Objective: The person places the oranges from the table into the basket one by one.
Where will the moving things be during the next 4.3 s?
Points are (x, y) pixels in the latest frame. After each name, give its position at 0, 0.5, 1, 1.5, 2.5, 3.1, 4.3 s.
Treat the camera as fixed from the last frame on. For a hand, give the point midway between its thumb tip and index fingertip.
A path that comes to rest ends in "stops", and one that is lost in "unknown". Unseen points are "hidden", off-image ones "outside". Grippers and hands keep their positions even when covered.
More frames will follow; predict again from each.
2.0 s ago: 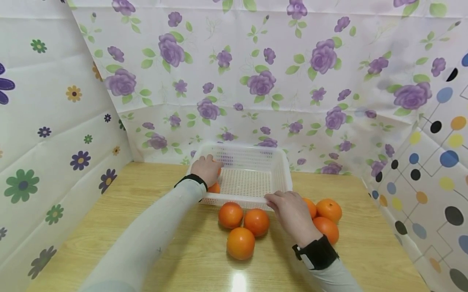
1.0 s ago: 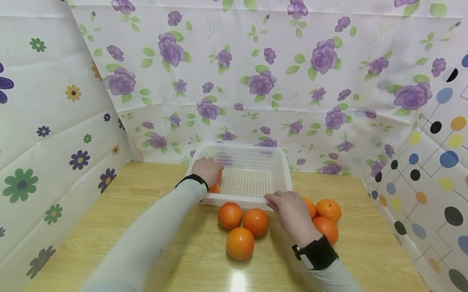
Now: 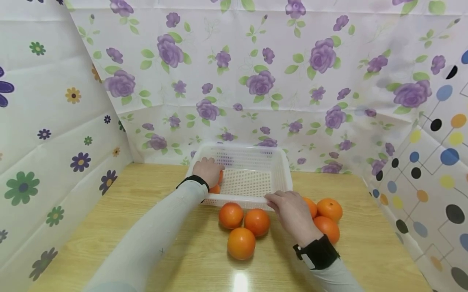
left hand: (219, 171) (219, 169) (218, 169) (219, 168) (224, 190) (233, 212) (245, 245)

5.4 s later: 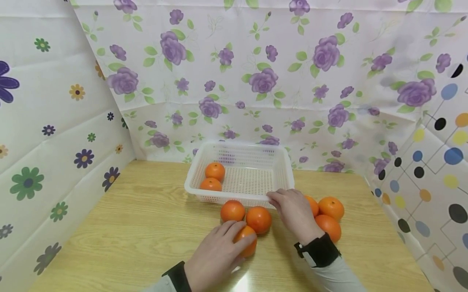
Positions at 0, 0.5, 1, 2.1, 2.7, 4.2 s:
orange: (243, 241) (244, 241) (244, 241) (245, 239) (243, 220) (236, 174)
left hand: (247, 245) (249, 244) (250, 242) (251, 242) (247, 225) (239, 177)

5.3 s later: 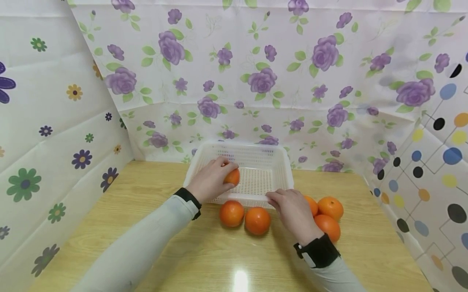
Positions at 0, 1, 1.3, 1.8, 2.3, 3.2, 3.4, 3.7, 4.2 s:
orange: (230, 176) (229, 181) (229, 181) (230, 184) (231, 187) stops
left hand: (233, 176) (233, 181) (233, 181) (235, 184) (236, 186) (236, 186) (236, 186) (238, 186) (243, 180)

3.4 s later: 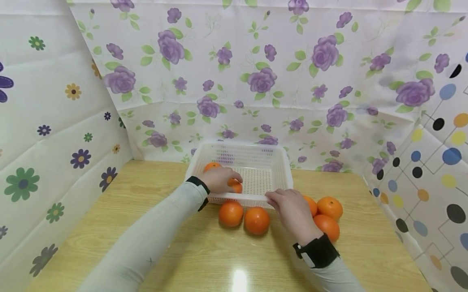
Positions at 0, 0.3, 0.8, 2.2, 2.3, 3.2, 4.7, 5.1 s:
left hand: (236, 186) (237, 185) (242, 180) (244, 185) (244, 187) (246, 210) (240, 223) (239, 220)

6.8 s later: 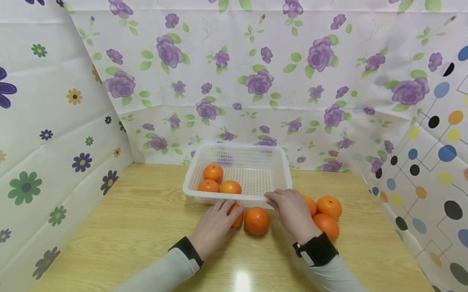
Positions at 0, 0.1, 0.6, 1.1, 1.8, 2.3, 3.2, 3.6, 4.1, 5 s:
orange: (232, 215) (232, 215) (231, 218) (231, 220) (231, 222) (232, 219) (231, 214) (232, 211) (232, 206) (233, 193)
left hand: (237, 216) (237, 216) (238, 217) (238, 220) (236, 224) (235, 221) (235, 218) (236, 215) (235, 209) (235, 195)

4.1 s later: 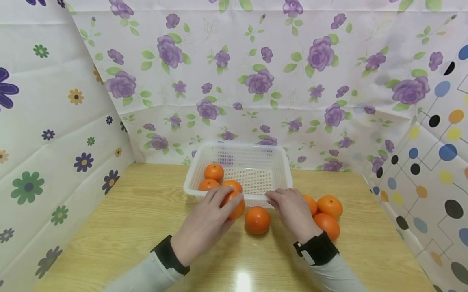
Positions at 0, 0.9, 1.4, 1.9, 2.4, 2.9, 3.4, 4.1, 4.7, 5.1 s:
orange: (233, 205) (233, 192) (233, 186) (232, 178) (233, 172) (233, 168) stops
left hand: (235, 208) (236, 195) (236, 189) (236, 181) (237, 174) (236, 171) (234, 168) stops

